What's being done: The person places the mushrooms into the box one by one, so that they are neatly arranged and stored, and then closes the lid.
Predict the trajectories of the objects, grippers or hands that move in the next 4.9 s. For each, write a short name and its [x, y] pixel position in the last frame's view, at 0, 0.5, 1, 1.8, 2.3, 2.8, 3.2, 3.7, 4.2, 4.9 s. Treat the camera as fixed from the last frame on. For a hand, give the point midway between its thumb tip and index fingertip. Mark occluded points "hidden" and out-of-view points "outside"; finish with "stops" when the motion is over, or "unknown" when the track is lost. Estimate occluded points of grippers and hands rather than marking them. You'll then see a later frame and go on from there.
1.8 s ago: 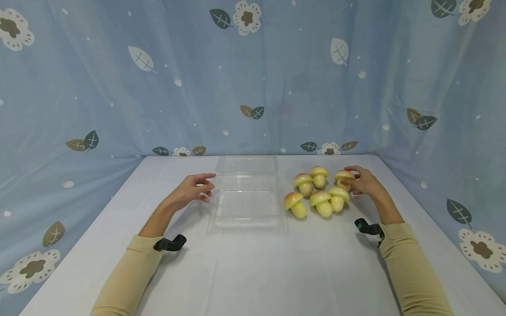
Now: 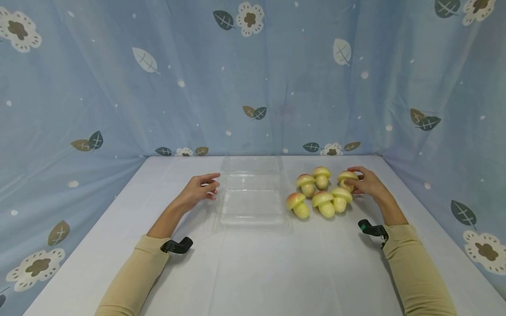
yellow toy mushroom: [348, 181] [349, 180] [351, 175] [348, 171] [344, 169] [337, 169] [331, 165] [322, 162] [312, 159] [299, 157]
right hand: [347, 175] [349, 174] [351, 169] [348, 163] [344, 161] [337, 160] [331, 158] [322, 155] [311, 151] [297, 149]

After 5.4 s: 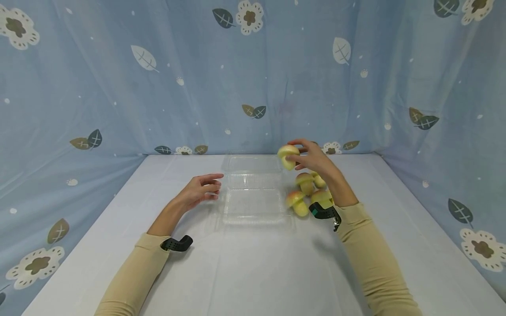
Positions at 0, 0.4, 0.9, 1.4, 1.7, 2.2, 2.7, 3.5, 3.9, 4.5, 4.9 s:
yellow toy mushroom: [289, 156] [280, 157] [271, 160] [261, 161] [255, 163] [246, 171] [241, 177] [236, 186] [235, 189] stops
right hand: [286, 149] [277, 151] [267, 154] [257, 155] [251, 157] [241, 165] [236, 173] [232, 182] [231, 184] stops

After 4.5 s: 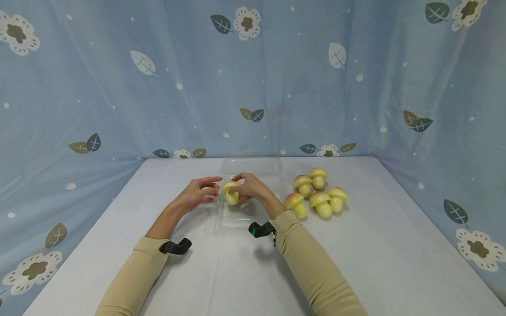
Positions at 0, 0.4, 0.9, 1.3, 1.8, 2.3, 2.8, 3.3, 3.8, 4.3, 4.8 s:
right hand: [228, 188] [228, 188] [228, 187] [228, 187] [230, 187] [233, 185] [241, 179] [258, 170] [282, 168] [301, 169] [317, 172]

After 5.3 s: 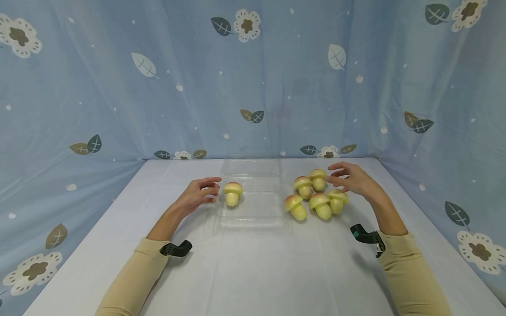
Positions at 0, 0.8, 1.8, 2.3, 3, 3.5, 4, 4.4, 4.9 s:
right hand: [326, 174] [337, 178] [342, 185] [342, 189] [340, 192] stops

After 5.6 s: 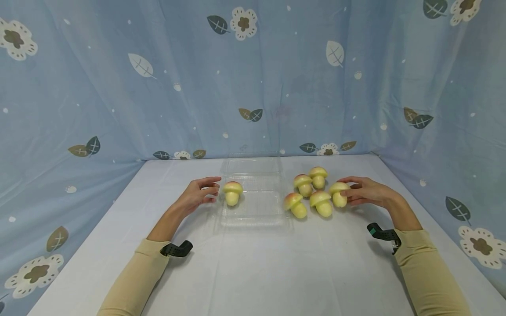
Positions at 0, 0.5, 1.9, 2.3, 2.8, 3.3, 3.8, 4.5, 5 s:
yellow toy mushroom: [339, 194] [341, 190] [341, 183] [339, 181] [338, 179] [335, 178] [332, 175] [318, 172] [310, 171]
right hand: [340, 188] [342, 184] [342, 177] [340, 175] [338, 173] [337, 172] [332, 170] [318, 165] [310, 165]

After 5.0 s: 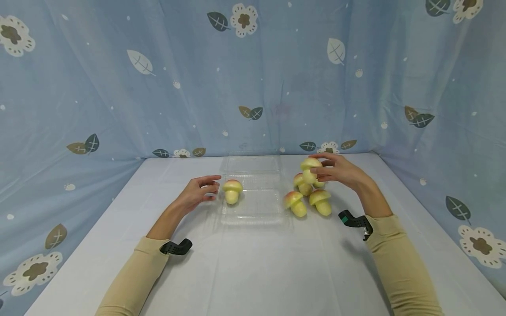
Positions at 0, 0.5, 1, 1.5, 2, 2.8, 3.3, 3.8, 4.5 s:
yellow toy mushroom: [311, 170] [301, 170] [293, 170] [284, 170] [275, 170] [265, 173] [260, 176] [256, 179] [252, 183]
right hand: [310, 164] [299, 164] [291, 164] [283, 164] [273, 164] [262, 168] [256, 171] [252, 173] [248, 178]

